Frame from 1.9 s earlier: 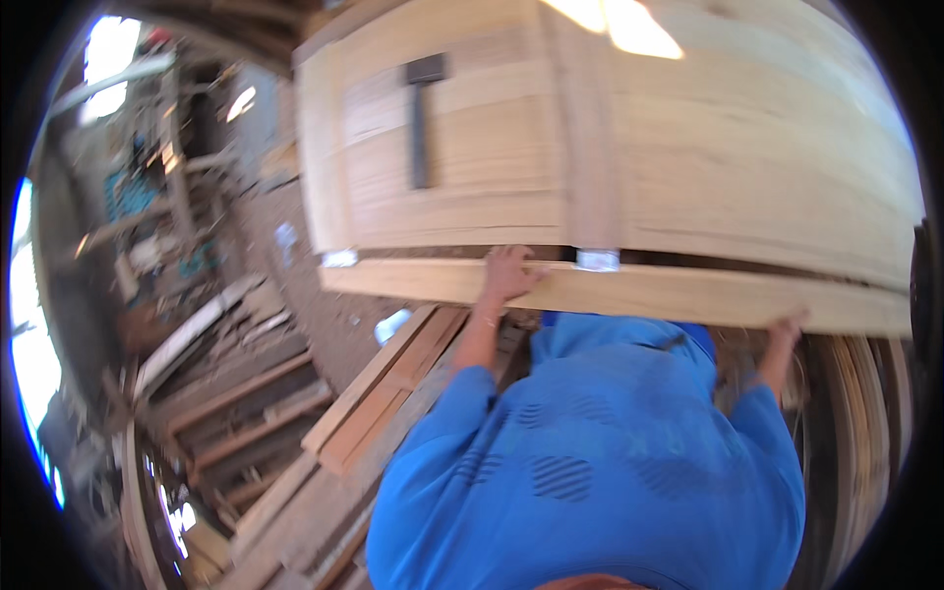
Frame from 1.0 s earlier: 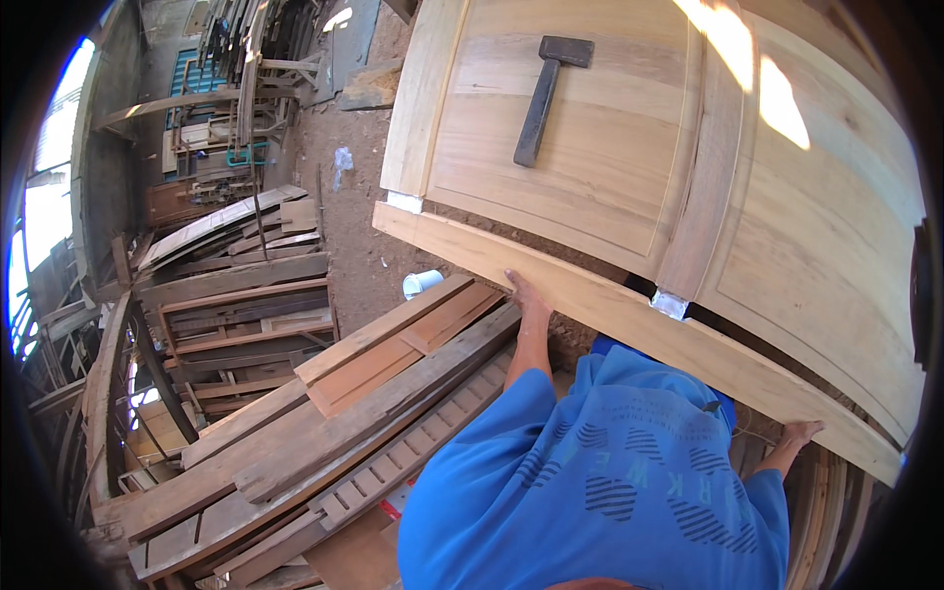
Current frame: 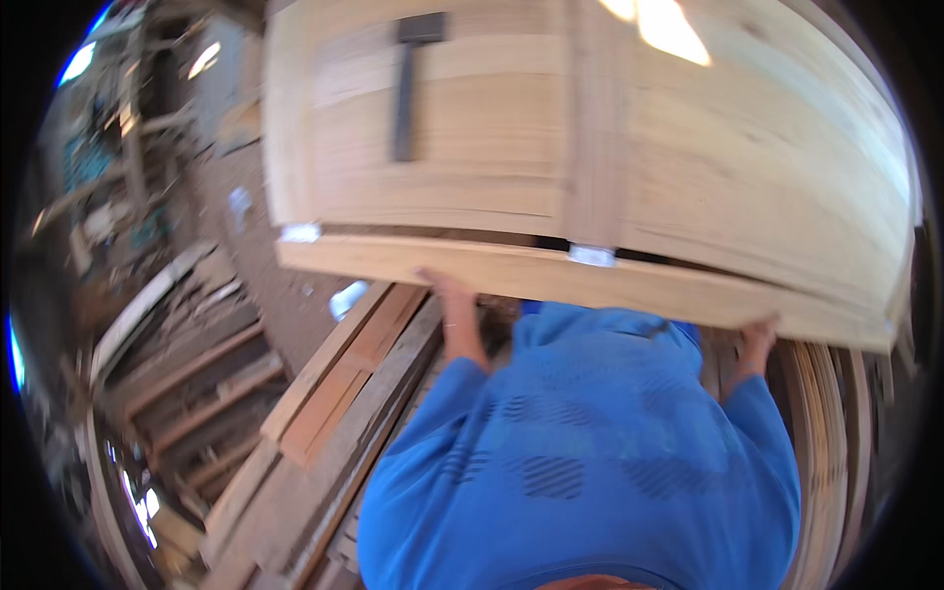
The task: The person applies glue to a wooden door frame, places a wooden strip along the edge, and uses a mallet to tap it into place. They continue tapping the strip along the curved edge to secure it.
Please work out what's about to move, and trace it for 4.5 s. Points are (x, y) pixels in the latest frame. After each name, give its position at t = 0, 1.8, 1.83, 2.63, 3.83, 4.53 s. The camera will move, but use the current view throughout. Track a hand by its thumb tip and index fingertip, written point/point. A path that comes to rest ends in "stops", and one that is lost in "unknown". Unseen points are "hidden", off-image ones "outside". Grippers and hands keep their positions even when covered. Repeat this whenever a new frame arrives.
dark mallet: (407, 71) (428, 66) (427, 65) (407, 175) (392, 182) (611, 235)
left hand: (421, 269)/(444, 260) (450, 268)/(478, 263) (450, 268)/(478, 263) (447, 268)/(473, 259) (450, 266)/(475, 248) (441, 252)/(470, 235)
right hand: (743, 310)/(759, 307) (420, 96)/(453, 69) (422, 95)/(454, 70) (443, 176)/(437, 167) (426, 196)/(430, 176) (612, 232)/(625, 222)

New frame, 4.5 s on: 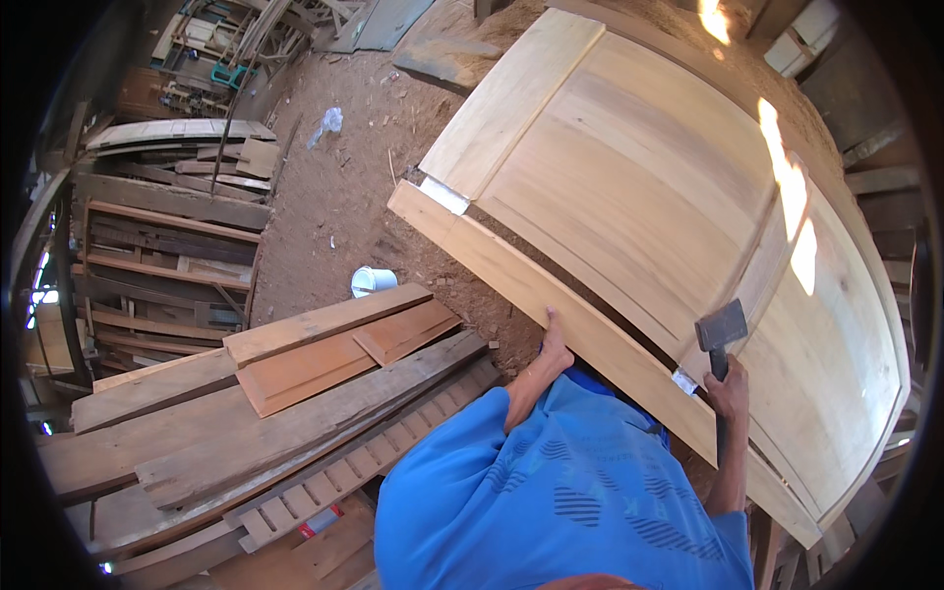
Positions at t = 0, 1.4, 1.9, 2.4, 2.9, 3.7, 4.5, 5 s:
dark mallet: (721, 372) (484, 166) (623, 475) (637, 450) (629, 438) (598, 454) (615, 401) (642, 416)
long pale wooden strip: (680, 409) (724, 438) (683, 418) (671, 403) (672, 402) stops
left hand: (550, 308)/(575, 309) (584, 333)/(596, 333) (549, 303)/(561, 311) (539, 292)/(548, 300) (538, 289)/(548, 298) (538, 289)/(549, 299) (540, 290)/(551, 307) (403, 201)/(400, 207)
right hand: (711, 371)/(721, 368) (477, 178)/(486, 167) (632, 460)/(627, 463) (661, 440)/(649, 443) (652, 430)/(644, 433) (629, 447)/(621, 448) (646, 397)/(645, 391) (664, 417)/(663, 407)

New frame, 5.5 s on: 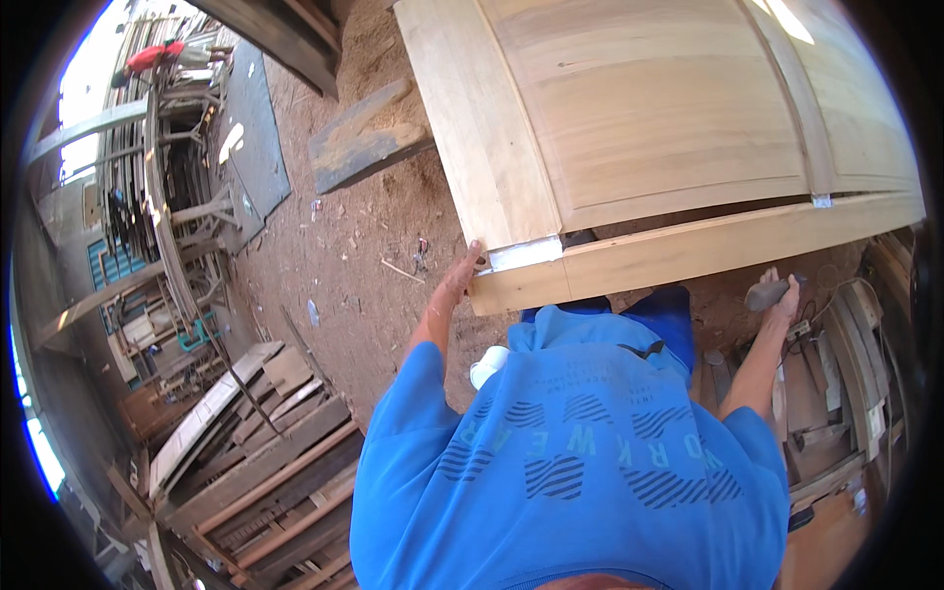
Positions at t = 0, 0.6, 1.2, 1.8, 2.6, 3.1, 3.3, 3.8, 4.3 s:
dark mallet: (771, 292) (710, 328) (699, 328) (719, 331) (732, 296) (662, 245) (642, 245) (524, 203) (434, 229)
left hand: (475, 244)/(483, 264) (474, 237)/(484, 251) (464, 240)/(479, 246) (473, 236)/(475, 239) (454, 243)/(472, 251) (484, 234)/(489, 237) (483, 234)/(490, 238) (495, 276)/(500, 268) (514, 270)/(517, 261)
right hand: (790, 276)/(779, 273) (723, 296)/(717, 307) (718, 302)/(711, 310) (739, 301)/(735, 306) (741, 266)/(736, 275) (650, 237)/(655, 236) (627, 243)/(633, 240) (534, 221)/(528, 196) (423, 242)/(423, 237)

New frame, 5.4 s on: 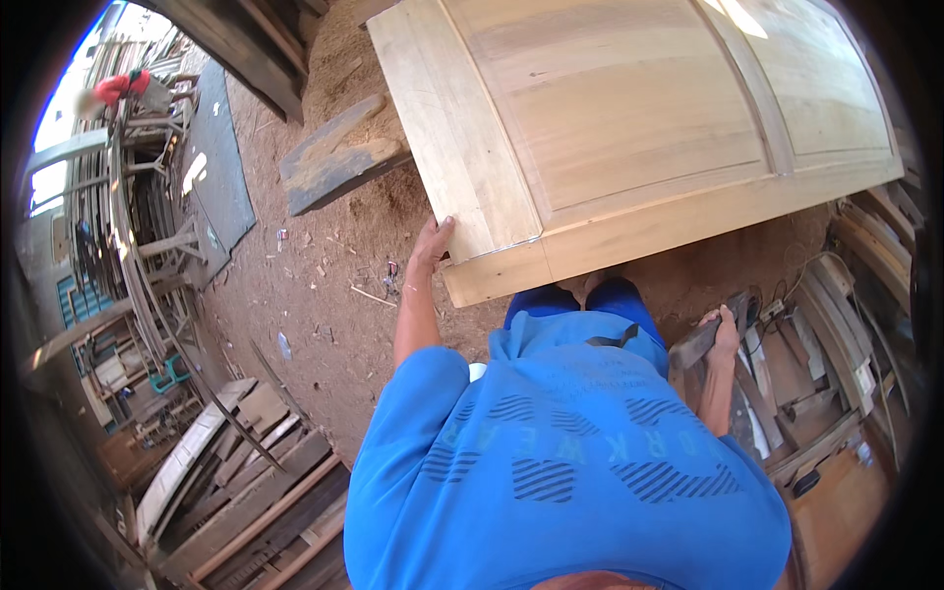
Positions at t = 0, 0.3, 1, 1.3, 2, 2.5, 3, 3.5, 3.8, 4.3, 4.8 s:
dark mallet: (711, 329) (680, 287) (693, 311) (719, 308) (796, 294) (804, 268) (843, 262) (849, 208) (861, 203) (905, 219) (908, 215)
left hand: (455, 216)/(452, 213) (453, 218)/(451, 217) (478, 165)/(449, 140) (652, 160)/(654, 128) (739, 173)/(743, 134) (757, 182)/(742, 140) (726, 147)/(714, 157) (718, 149)/(706, 156) (753, 131)/(732, 117) (807, 149)/(788, 129) (804, 134)/(783, 125)
right hand: (722, 301)/(717, 307) (689, 261)/(685, 271) (701, 288)/(693, 295) (729, 288)/(721, 293) (806, 273)/(802, 274) (806, 251)/(802, 253) (839, 249)/(836, 255) (848, 203)/(843, 206) (860, 199)/(856, 202) (904, 219)/(900, 217) (907, 210)/(905, 210)

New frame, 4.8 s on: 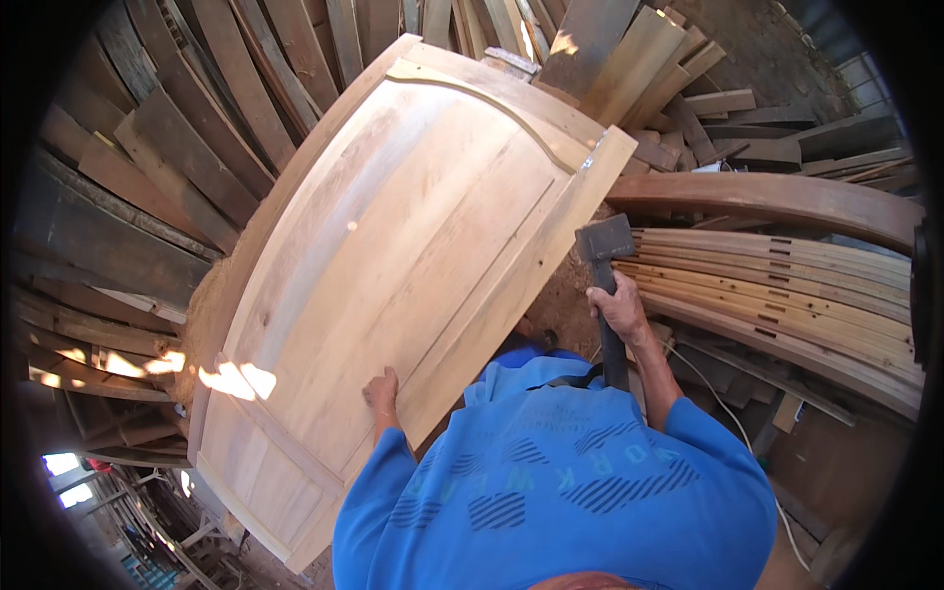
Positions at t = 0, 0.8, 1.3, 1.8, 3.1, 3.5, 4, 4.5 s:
dark mallet: (606, 288) (629, 185) (663, 136) (660, 127) (661, 211) (663, 202) (650, 141) (575, 102)
left hand: (389, 371)/(372, 382) (507, 244)/(479, 224) (535, 198)/(512, 174) (548, 194)/(532, 170) (539, 196)/(534, 171) (539, 198)/(528, 171) (540, 183)/(516, 156) (548, 168)/(518, 146)
right hand: (591, 291)/(595, 286) (617, 183)/(620, 184) (649, 133)/(656, 136) (653, 130)/(658, 132) (644, 196)/(647, 200) (648, 190)/(651, 195) (635, 139)/(642, 142) (571, 106)/(576, 108)

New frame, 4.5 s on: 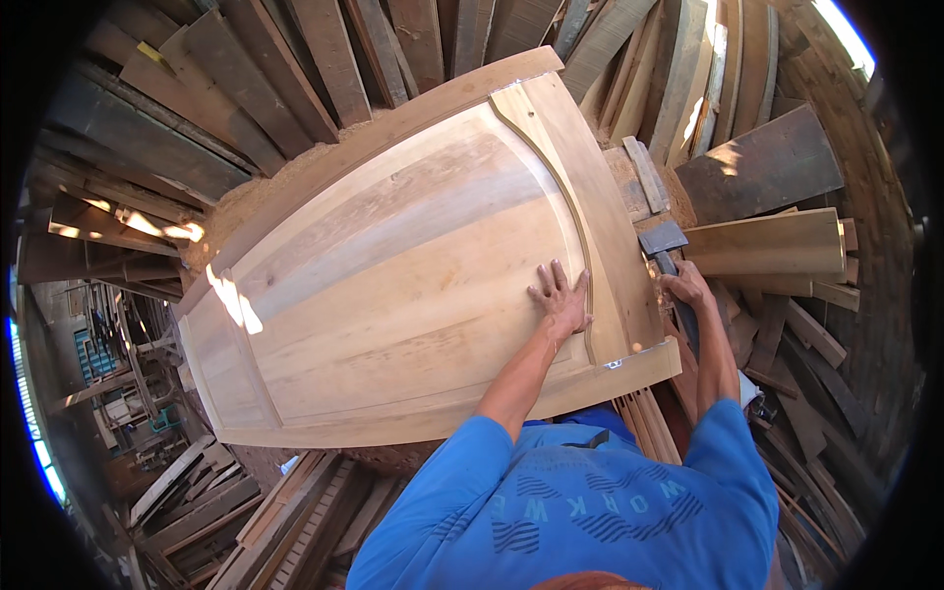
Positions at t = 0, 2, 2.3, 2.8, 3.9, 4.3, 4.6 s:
dark mallet: (673, 277) (614, 249) (575, 291) (516, 337) (353, 428) (348, 446) (379, 494)
left hand: (591, 321)/(584, 273) (591, 304)/(577, 267) (511, 334)/(484, 309) (422, 396)/(399, 375) (297, 440)/(283, 431) (307, 431)/(294, 415) (294, 406)/(294, 396)
right hand: (665, 279)/(670, 283) (602, 247)/(606, 245) (561, 289)/(568, 286) (498, 323)/(506, 323) (347, 429)/(356, 426) (342, 445)/(348, 442) (374, 482)/(378, 482)

